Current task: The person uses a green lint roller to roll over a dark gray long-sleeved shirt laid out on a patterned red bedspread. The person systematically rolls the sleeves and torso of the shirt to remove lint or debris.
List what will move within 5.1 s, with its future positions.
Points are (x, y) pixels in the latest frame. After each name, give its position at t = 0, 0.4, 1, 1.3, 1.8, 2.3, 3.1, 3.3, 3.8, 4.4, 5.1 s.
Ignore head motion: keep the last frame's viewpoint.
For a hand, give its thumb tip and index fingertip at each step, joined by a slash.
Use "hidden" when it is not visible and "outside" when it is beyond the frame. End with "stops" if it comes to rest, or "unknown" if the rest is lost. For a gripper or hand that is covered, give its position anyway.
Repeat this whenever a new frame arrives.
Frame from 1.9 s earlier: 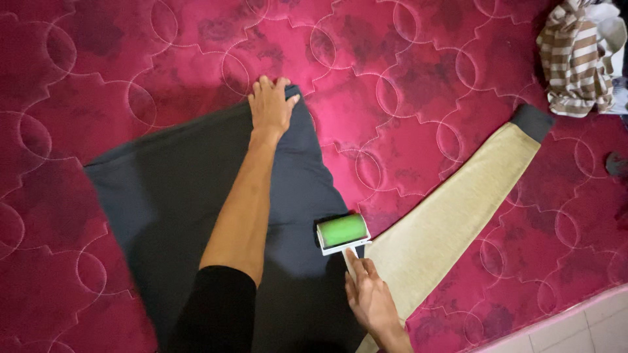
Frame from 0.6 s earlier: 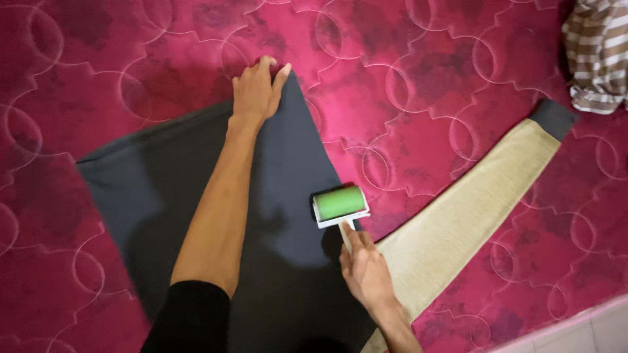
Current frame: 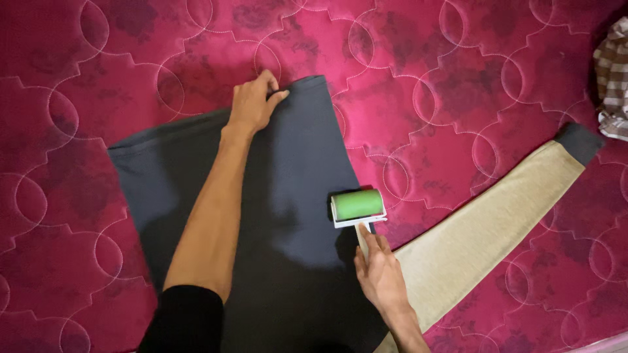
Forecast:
green lint roller with white handle: (358, 211) (361, 212) (361, 219) (353, 206) (346, 197) (345, 216) (329, 223) (323, 212) (314, 187) (315, 258) (304, 234)
left hand: (286, 94)/(272, 88) (311, 91)/(283, 79) (323, 77)/(308, 69) (329, 74)/(305, 67) (305, 88)/(291, 78) (284, 93)/(262, 84) (266, 99)/(250, 93) (266, 98)/(250, 92) (259, 131)/(242, 111) (248, 221)/(230, 199) (240, 219)/(219, 196)
right hand: (361, 253)/(365, 224) (363, 254)/(367, 226) (369, 263)/(369, 233) (356, 248)/(360, 221) (352, 237)/(355, 210) (353, 261)/(353, 229) (337, 260)/(337, 234) (331, 249)/(331, 224) (320, 227)/(321, 200) (326, 297)/(325, 269) (314, 268)/(312, 242)

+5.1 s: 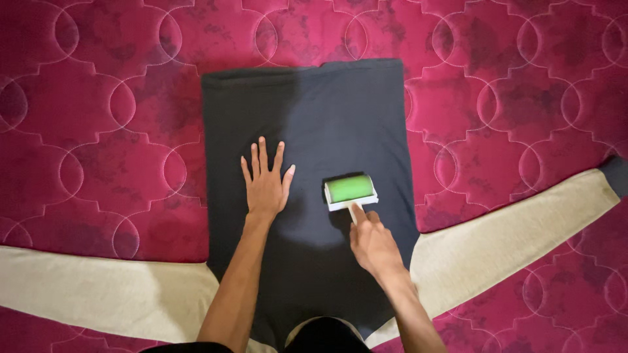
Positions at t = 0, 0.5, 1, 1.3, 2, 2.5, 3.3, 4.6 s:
green lint roller with white handle: (351, 194) (343, 159) (341, 151) (341, 162) (329, 218) (329, 226) (321, 193) (319, 163)
left hand: (293, 169)/(279, 143) (291, 169)/(278, 143) (291, 168)/(278, 143) (289, 168)/(277, 143) (269, 204)/(254, 180) (269, 216)/(253, 192) (270, 215)/(255, 191) (272, 211)/(256, 187)
right hand: (355, 226)/(356, 203) (344, 192)/(348, 169) (343, 183)/(347, 161) (340, 200)/(347, 173) (337, 251)/(336, 226) (337, 259)/(336, 233) (324, 227)/(327, 200) (320, 199)/(323, 173)

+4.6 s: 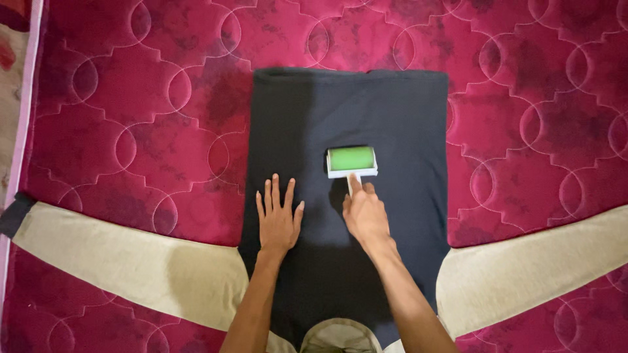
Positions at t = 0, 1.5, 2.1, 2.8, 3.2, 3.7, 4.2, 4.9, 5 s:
green lint roller with white handle: (352, 164) (369, 157) (365, 152) (358, 137) (362, 130) (363, 131) (364, 109) (379, 170) (384, 197)
left hand: (301, 205)/(290, 180) (330, 85)/(317, 75) (358, 84)/(346, 79) (359, 80)/(346, 78) (354, 69)/(347, 63) (336, 167)/(332, 150) (350, 186)/(346, 160) stops
right hand: (349, 198)/(355, 175) (368, 192)/(372, 169) (366, 186)/(370, 163) (355, 171)/(361, 149) (359, 162)/(365, 143) (361, 161)/(366, 140) (361, 141)/(366, 120) (378, 205)/(382, 182) (383, 233)/(388, 209)

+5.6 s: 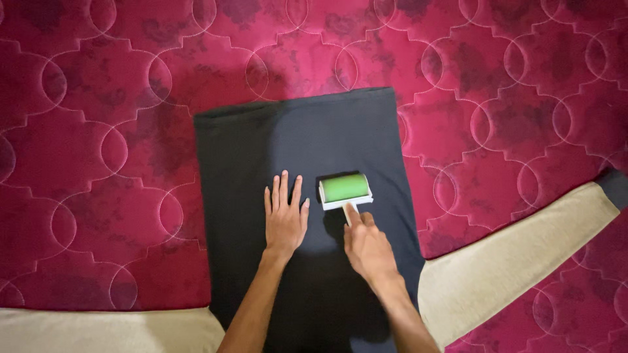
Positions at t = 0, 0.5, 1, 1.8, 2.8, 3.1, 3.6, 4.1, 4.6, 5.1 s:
green lint roller with white handle: (346, 193) (336, 166) (332, 143) (325, 106) (352, 169) (368, 210) (370, 174) (368, 143) (370, 129) (379, 148)
left hand: (307, 201)/(298, 177) (320, 202)/(309, 175) (321, 201)/(310, 174) (321, 200)/(310, 173) (321, 199)/(312, 173) (323, 200)/(314, 174) (324, 201)/(315, 175) (344, 198)/(336, 170) (346, 196)/(339, 167) (340, 129)/(338, 114)
right hand: (350, 227)/(352, 206) (337, 199)/(342, 176) (333, 175)/(337, 154) (327, 137)/(330, 121) (356, 203)/(357, 179) (372, 245)/(374, 222) (368, 207)/(373, 185) (365, 174)/(371, 152) (367, 161)/(373, 140) (378, 182)/(382, 161)

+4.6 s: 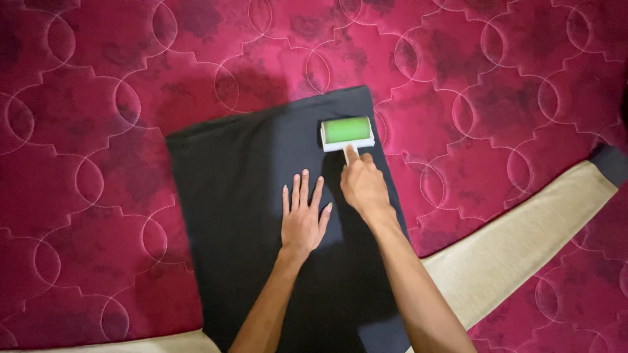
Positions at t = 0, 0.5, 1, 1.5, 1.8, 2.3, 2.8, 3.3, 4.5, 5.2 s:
green lint roller with white handle: (347, 135) (358, 155) (358, 156) (357, 152) (355, 142) (346, 119) (345, 107) (349, 111) (385, 227) (380, 232)
left hand: (330, 205)/(320, 177) (316, 138)/(313, 123) (362, 97)/(348, 74) (366, 82)/(354, 78) (369, 87)/(357, 83) (321, 65)/(320, 64) (333, 161)/(319, 133) (336, 164)/(324, 135) (335, 161)/(324, 134) (377, 158)/(369, 125)
right hand: (347, 168)/(352, 146) (360, 190)/(362, 167) (359, 193)/(363, 171) (360, 189)/(363, 167) (355, 179)/(360, 155) (347, 154)/(350, 133) (347, 142)/(350, 117) (349, 147)/(353, 122) (389, 267)/(391, 242) (381, 269)/(385, 246)

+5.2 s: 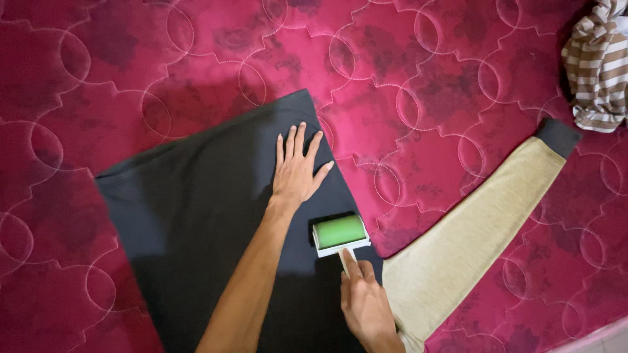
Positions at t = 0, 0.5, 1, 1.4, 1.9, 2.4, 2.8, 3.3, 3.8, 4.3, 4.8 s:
green lint roller with white handle: (341, 237) (338, 212) (334, 185) (332, 175) (329, 160) (325, 136) (324, 130) (323, 100) (321, 150) (309, 113) (306, 100)
left hand: (329, 161)/(317, 128) (326, 134)/(314, 102) (325, 132)/(315, 99) (297, 138)/(300, 109) (284, 176)/(270, 149) stops
right hand: (345, 276)/(348, 250) (341, 251)/(344, 225) (337, 223)/(340, 198) (335, 210)/(338, 187) (332, 195)/(336, 171) (327, 171)/(331, 147) (326, 162)/(329, 140) (328, 133)/(330, 105) (331, 182)/(329, 158) (317, 145)/(315, 122) (314, 135)/(314, 111)

